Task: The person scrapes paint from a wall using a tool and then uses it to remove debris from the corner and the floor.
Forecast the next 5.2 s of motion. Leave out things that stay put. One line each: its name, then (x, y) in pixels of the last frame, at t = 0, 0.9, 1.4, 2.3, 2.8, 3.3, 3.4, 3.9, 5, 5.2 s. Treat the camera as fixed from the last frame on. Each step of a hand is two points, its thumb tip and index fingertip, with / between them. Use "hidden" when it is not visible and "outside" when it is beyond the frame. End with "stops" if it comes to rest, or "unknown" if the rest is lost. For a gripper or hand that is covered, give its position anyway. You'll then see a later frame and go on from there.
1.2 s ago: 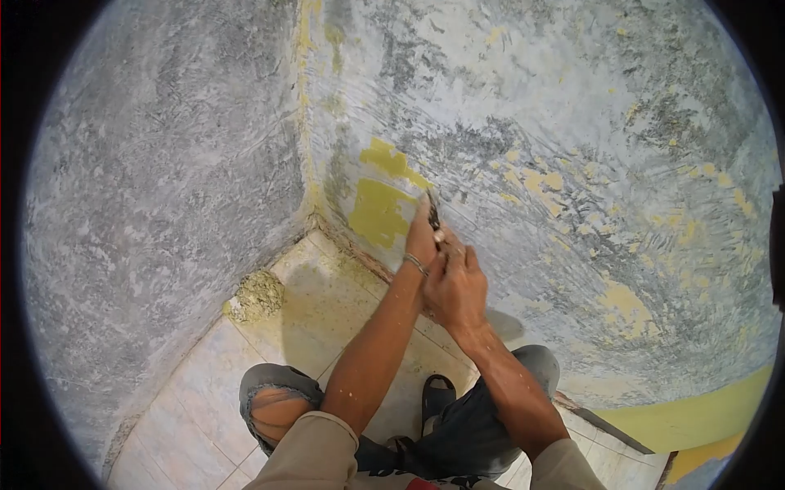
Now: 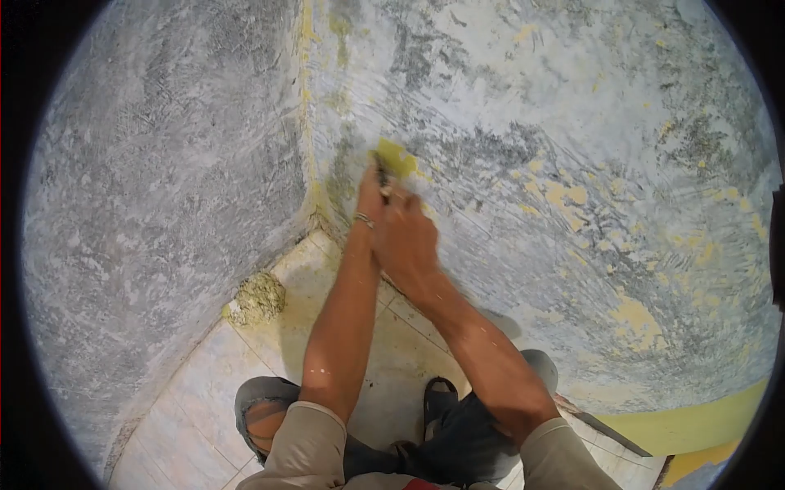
metal paint scraper: (384, 184) (376, 183) (411, 205) (384, 181) (398, 185) (416, 189) (395, 175) (395, 179) (391, 170) (443, 204)
left hand: (372, 158)/(385, 178) (373, 160)/(387, 174) (395, 176)/(407, 198) (382, 163)/(398, 178) (390, 166)/(404, 182) (398, 156)/(412, 178) (395, 157)/(410, 179) (392, 162)/(410, 182) (386, 148)/(397, 168) (426, 168)/(440, 194)
right hand: (392, 216)/(397, 192) (381, 218)/(389, 197) (410, 235)/(412, 216) (397, 218)/(401, 207) (411, 220)/(411, 202) (414, 218)/(418, 207) (408, 215)/(413, 205) (408, 214)/(413, 209) (403, 202)/(408, 193) (441, 239)/(443, 227)

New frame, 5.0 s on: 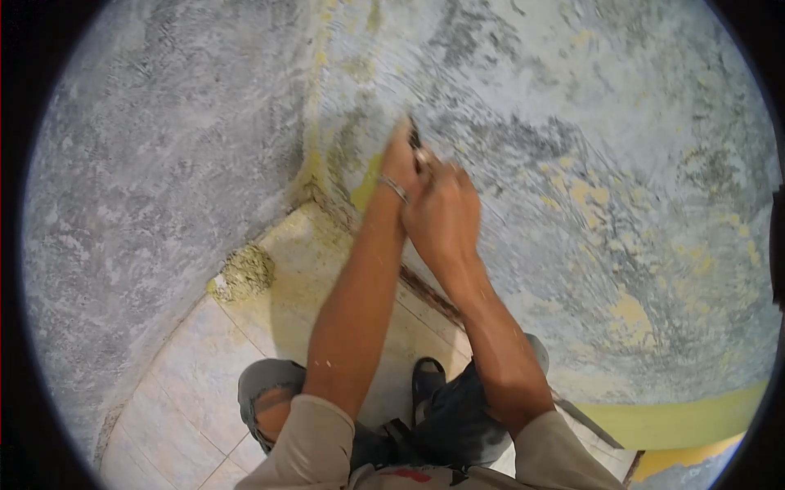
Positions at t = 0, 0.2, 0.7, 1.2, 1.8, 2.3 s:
metal paint scraper: (417, 146) (470, 188) (443, 190) (405, 163) (537, 259) (446, 226)
left hand: (409, 122)/(420, 144) (450, 147)/(462, 176) (427, 153)/(438, 182) (398, 140)/(412, 164) (518, 212)/(524, 244) (426, 189)/(441, 216)
right hand: (434, 182)/(438, 172) (475, 225)/(476, 212) (442, 221)/(448, 202) (421, 205)/(421, 186) (531, 297)/(537, 284) (459, 257)/(464, 244)

